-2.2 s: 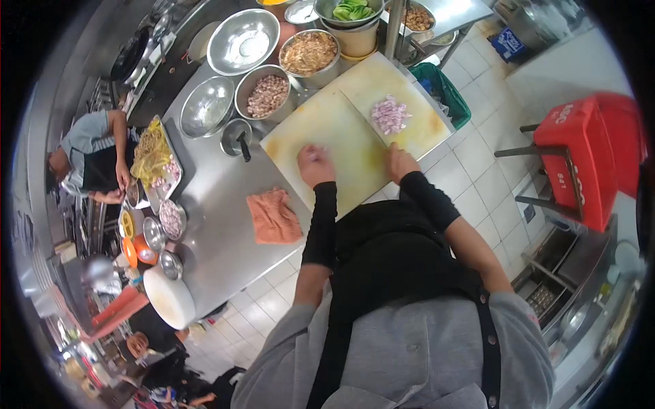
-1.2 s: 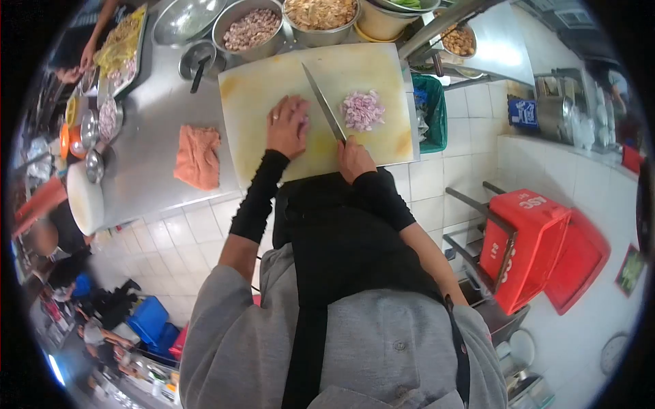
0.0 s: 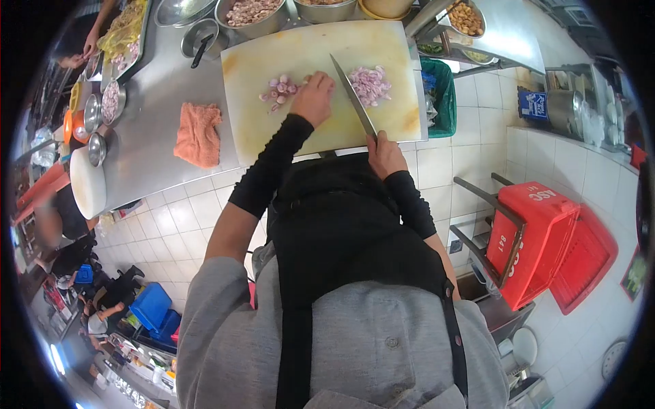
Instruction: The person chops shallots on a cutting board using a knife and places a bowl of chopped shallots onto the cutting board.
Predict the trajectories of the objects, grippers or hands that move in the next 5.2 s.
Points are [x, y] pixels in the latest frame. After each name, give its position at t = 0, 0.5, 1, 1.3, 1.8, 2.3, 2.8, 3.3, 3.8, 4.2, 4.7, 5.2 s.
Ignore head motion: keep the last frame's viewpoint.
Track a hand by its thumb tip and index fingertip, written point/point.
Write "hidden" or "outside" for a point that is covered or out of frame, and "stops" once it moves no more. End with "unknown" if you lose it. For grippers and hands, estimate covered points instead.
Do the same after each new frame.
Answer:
chef's knife: [357, 102] [350, 110] [348, 112] [343, 104] [343, 107] [340, 105] [351, 104] [346, 104] [346, 103] [341, 102] [350, 105] [350, 108]
peeled shallot: [322, 82] [326, 96] [327, 96] [329, 97] [328, 96] [329, 96] [334, 96] stops
left hand: [325, 91]/[329, 85] [325, 104]/[327, 89] [325, 102]/[328, 97] [325, 101]/[328, 96] [324, 102]/[328, 96] [323, 103]/[328, 96] [331, 101]/[332, 89] [327, 98]/[333, 94] [325, 99]/[331, 95] [325, 100]/[332, 95] [337, 100]/[336, 92] [325, 101]/[335, 96]

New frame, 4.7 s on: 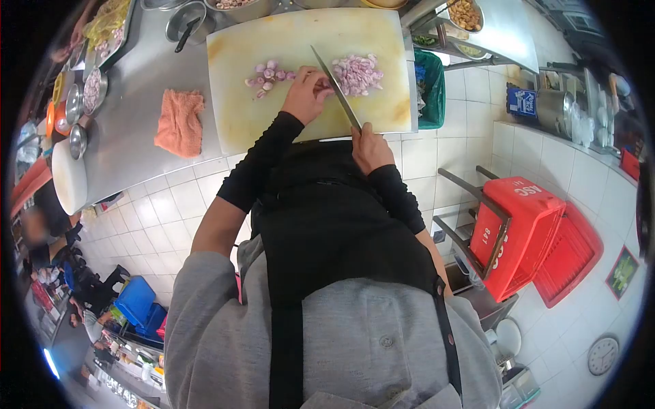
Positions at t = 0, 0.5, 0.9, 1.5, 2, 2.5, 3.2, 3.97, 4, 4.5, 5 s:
peeled shallot: hidden hidden hidden hidden [290, 76] [304, 73] [317, 85] stops
left hand: [326, 88]/[326, 79] [314, 89]/[325, 83] [309, 90]/[325, 82] [308, 91]/[323, 82] [309, 91]/[324, 83] [301, 85]/[312, 73] [317, 91]/[316, 80] [308, 92]/[318, 84] [309, 91]/[318, 84] [312, 87]/[317, 81] [313, 87]/[317, 81]

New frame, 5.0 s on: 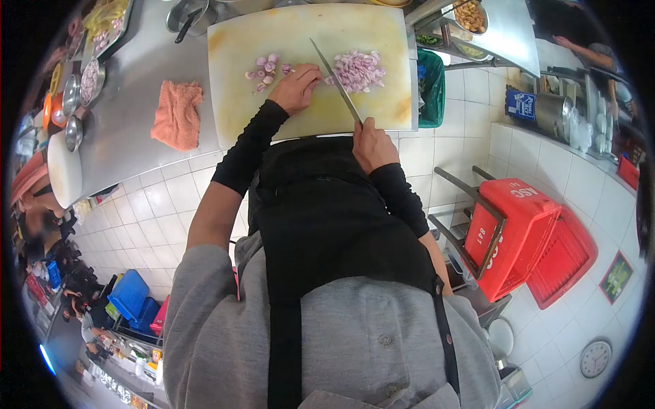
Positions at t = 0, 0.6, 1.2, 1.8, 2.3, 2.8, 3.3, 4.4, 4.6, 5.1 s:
peeled shallot: [287, 69] [287, 69] [287, 69] [287, 69] [287, 69] [287, 69] [287, 69] [320, 84] stops
left hand: [315, 82]/[319, 77] [314, 82]/[320, 77] [329, 81]/[329, 75] [318, 81]/[325, 77] stops
right hand: [356, 126]/[368, 133] [345, 124]/[355, 128] [355, 125]/[365, 131] [358, 128]/[369, 133] [357, 127]/[367, 132] [355, 124]/[365, 130] [353, 124]/[363, 129] [358, 131]/[368, 135] [360, 135]/[372, 138] [357, 130]/[367, 136]

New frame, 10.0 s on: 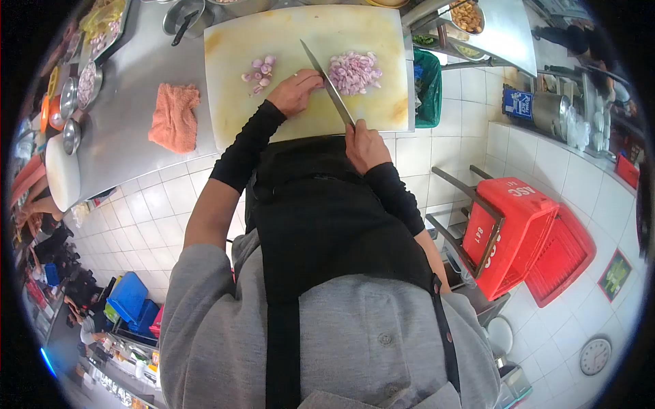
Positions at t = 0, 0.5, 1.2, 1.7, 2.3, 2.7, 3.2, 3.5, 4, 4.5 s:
peeled shallot: [270, 59] [270, 59] [272, 57] [312, 80] [320, 86] [319, 86] [318, 86] [318, 86] [318, 86] [325, 85]
left hand: [310, 87]/[321, 81] [310, 87]/[321, 81] [285, 69]/[287, 58] [313, 88]/[316, 77] [318, 94]/[323, 81] [317, 90]/[319, 82] [314, 89]/[318, 84] [314, 88]/[318, 84] [314, 89]/[318, 84] [323, 87]/[325, 78]

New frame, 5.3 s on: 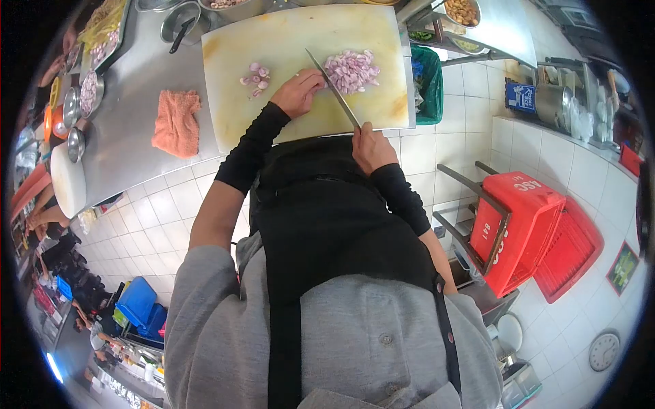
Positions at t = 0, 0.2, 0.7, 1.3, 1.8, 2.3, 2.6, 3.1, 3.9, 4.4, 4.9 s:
left hand: [317, 88]/[321, 83] [317, 88]/[322, 83] [317, 88]/[322, 83] [315, 88]/[321, 82] [321, 90]/[325, 85] [323, 92]/[325, 84] [321, 91]/[325, 87] [314, 95]/[325, 88] [310, 99]/[324, 86] [311, 95]/[324, 85] [305, 93]/[319, 80]
right hand: [356, 130]/[366, 136] [354, 129]/[364, 134] [357, 133]/[369, 138] [351, 129]/[359, 133] [351, 122]/[358, 125] [351, 125]/[360, 129] [351, 126]/[359, 131] [352, 127]/[361, 131] [355, 134]/[362, 137] [355, 131]/[365, 134] [354, 126]/[364, 130]

